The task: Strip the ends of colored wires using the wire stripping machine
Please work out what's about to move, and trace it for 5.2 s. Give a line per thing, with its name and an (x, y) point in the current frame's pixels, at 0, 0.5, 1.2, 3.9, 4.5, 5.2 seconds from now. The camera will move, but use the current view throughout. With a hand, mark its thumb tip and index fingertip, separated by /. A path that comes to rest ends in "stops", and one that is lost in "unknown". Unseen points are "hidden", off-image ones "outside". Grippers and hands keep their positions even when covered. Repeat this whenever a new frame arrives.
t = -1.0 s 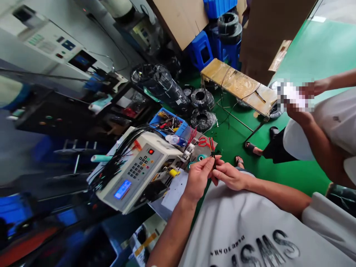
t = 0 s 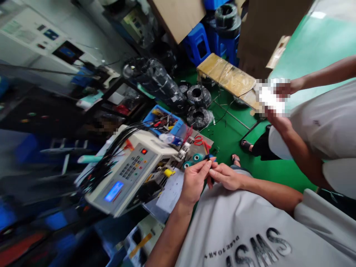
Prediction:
short black cable with colored wire ends: (209, 162) (199, 156) (203, 156) (139, 252) (135, 244) (140, 242)
smartphone with bright screen: (271, 97) (271, 97) (271, 97) hidden (99, 161) (108, 166)
left hand: (209, 163)/(213, 160) (203, 157)/(203, 157) (208, 157)/(206, 157) (133, 260)/(152, 244) (129, 251)/(148, 237) (135, 248)/(151, 235)
right hand: (209, 174)/(209, 191) (217, 167)/(210, 163) (245, 153)/(240, 148) unknown

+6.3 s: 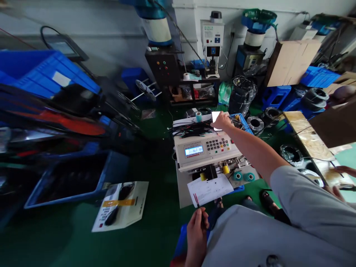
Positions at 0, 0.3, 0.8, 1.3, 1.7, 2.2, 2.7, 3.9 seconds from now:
short black cable with colored wire ends: (199, 208) (201, 205) (227, 196) (253, 198) (231, 208) (214, 202) (212, 199) (214, 198)
left hand: (201, 209)/(204, 209) (203, 205)/(205, 206) (230, 199)/(232, 205) (257, 201)/(256, 205) (235, 212)/(235, 214) (216, 205)/(218, 208) (215, 201)/(217, 205) (219, 201)/(220, 204)
right hand: (212, 125)/(221, 114) (212, 125)/(222, 115) (228, 188)/(226, 189) unknown

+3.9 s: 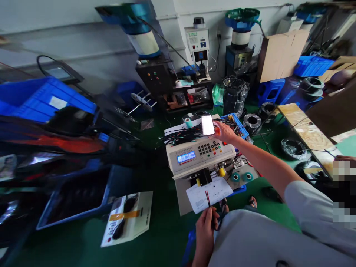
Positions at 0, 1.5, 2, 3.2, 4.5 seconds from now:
short black cable with colored wire ends: (209, 205) (307, 196) (302, 203) (316, 210) (301, 205)
left hand: (213, 207)/(217, 210) (318, 203)/(306, 206) (308, 213)/(296, 217) (323, 215)/(315, 223) (304, 204)/(303, 207)
right hand: (216, 136)/(215, 123) outside/(339, 184) (318, 204)/(303, 209) (323, 198)/(310, 192) (307, 209)/(298, 213)

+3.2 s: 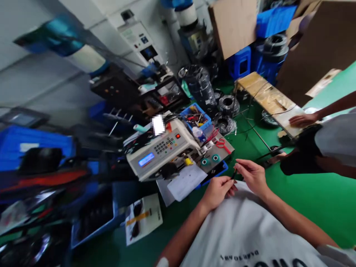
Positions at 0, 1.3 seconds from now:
short black cable with colored wire ends: (233, 177) (223, 177)
left hand: (235, 180)/(236, 188) (223, 175)/(226, 177)
right hand: (235, 166)/(233, 162) (224, 179)/(225, 183)

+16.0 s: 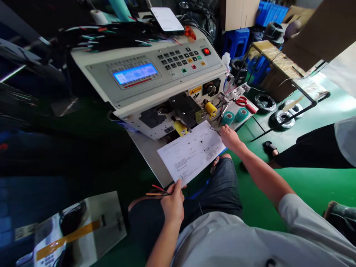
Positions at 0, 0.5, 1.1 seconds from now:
short black cable with colored wire ends: (166, 194) (174, 188) (185, 181)
white printed paper sheet: (191, 153) (201, 153) (214, 154)
teal roller: (228, 118) (228, 118) (244, 115)
right hand: (223, 133)/(220, 133) (232, 127)/(236, 124) (239, 118)/(244, 120)

